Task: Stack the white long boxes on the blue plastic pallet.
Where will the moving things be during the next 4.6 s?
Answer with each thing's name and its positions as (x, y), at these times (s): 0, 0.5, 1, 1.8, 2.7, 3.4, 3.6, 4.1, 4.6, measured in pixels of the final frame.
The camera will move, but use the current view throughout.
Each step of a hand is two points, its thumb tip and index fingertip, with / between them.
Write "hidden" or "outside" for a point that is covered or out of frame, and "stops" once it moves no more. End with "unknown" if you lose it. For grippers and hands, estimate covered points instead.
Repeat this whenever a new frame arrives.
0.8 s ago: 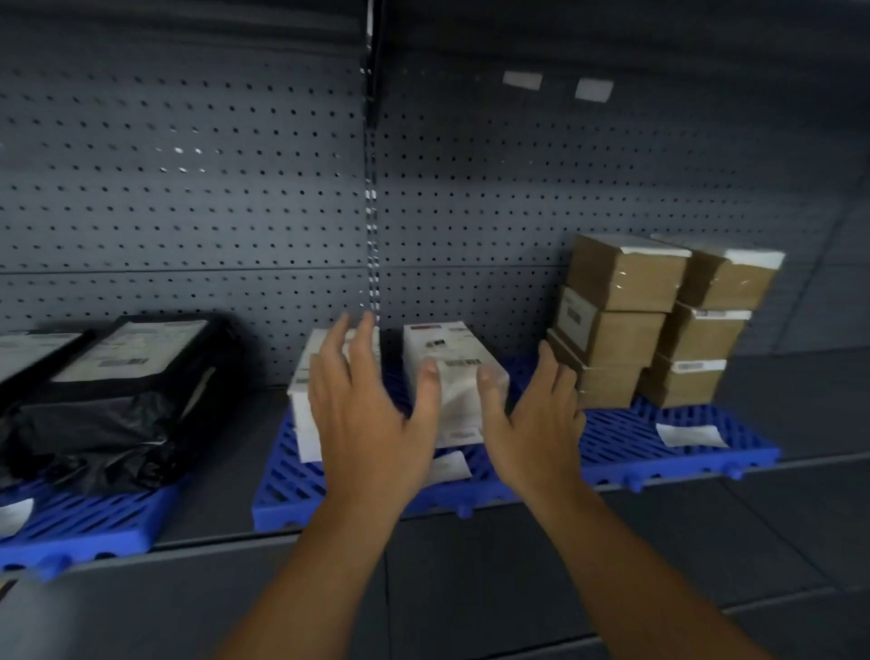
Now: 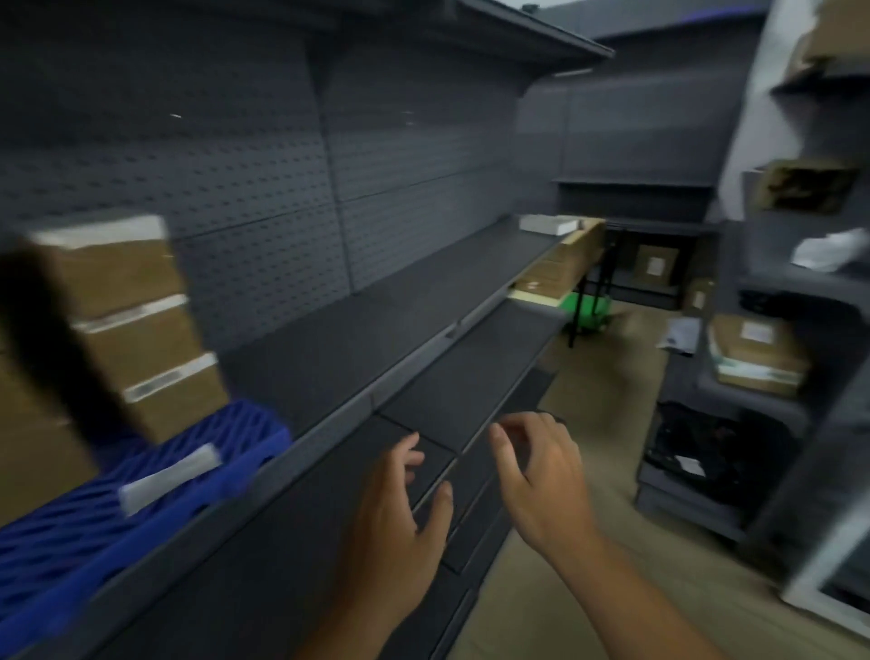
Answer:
flat white box with barcode label: (548, 225) (548, 225) (548, 225) (548, 225) (534, 214) (521, 244) (537, 263) (597, 380) (545, 627)
left hand: (457, 478)/(434, 426) (564, 352)/(548, 328) (602, 274)/(592, 261) (551, 219)/(540, 213) (544, 217)/(529, 212) (553, 291)/(542, 290) (590, 316)/(584, 319) (704, 450)/(720, 486) outside
right hand: (503, 421)/(504, 424) (607, 349)/(616, 341) (630, 290)/(637, 282) (558, 219)/(573, 206) (543, 224)/(546, 207) (552, 258)/(509, 232) (575, 278)/(516, 250) (646, 390)/(546, 347) (612, 627)/(474, 556)

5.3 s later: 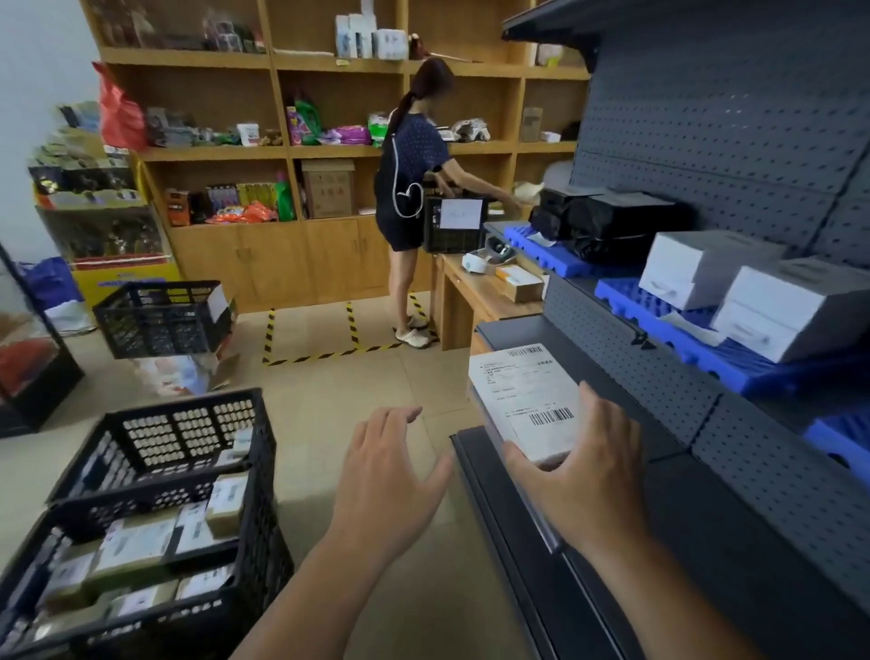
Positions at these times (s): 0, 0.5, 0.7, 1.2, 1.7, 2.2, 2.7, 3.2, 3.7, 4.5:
flat white box with barcode label: (526, 401) (567, 277) (606, 250) (728, 196) (807, 226) (786, 239) (792, 244) (787, 240) (792, 242) (776, 229)
left hand: (452, 446)/(422, 400) (523, 308)/(509, 279) (565, 284)/(554, 255) (647, 229)/(647, 211) (681, 228)/(690, 210) (691, 228)/(700, 212) (690, 231)/(700, 217) (692, 234)/(699, 216) (696, 249)/(702, 221) (703, 235)/(708, 213)
right hand: (506, 451)/(585, 386) (542, 300)/(621, 267) (577, 272)/(659, 239) (686, 213)/(812, 189) (763, 239)/outside (737, 258)/outside (735, 272)/(855, 246) (734, 261)/(855, 246) (743, 261)/(856, 250) (729, 240)/(866, 224)

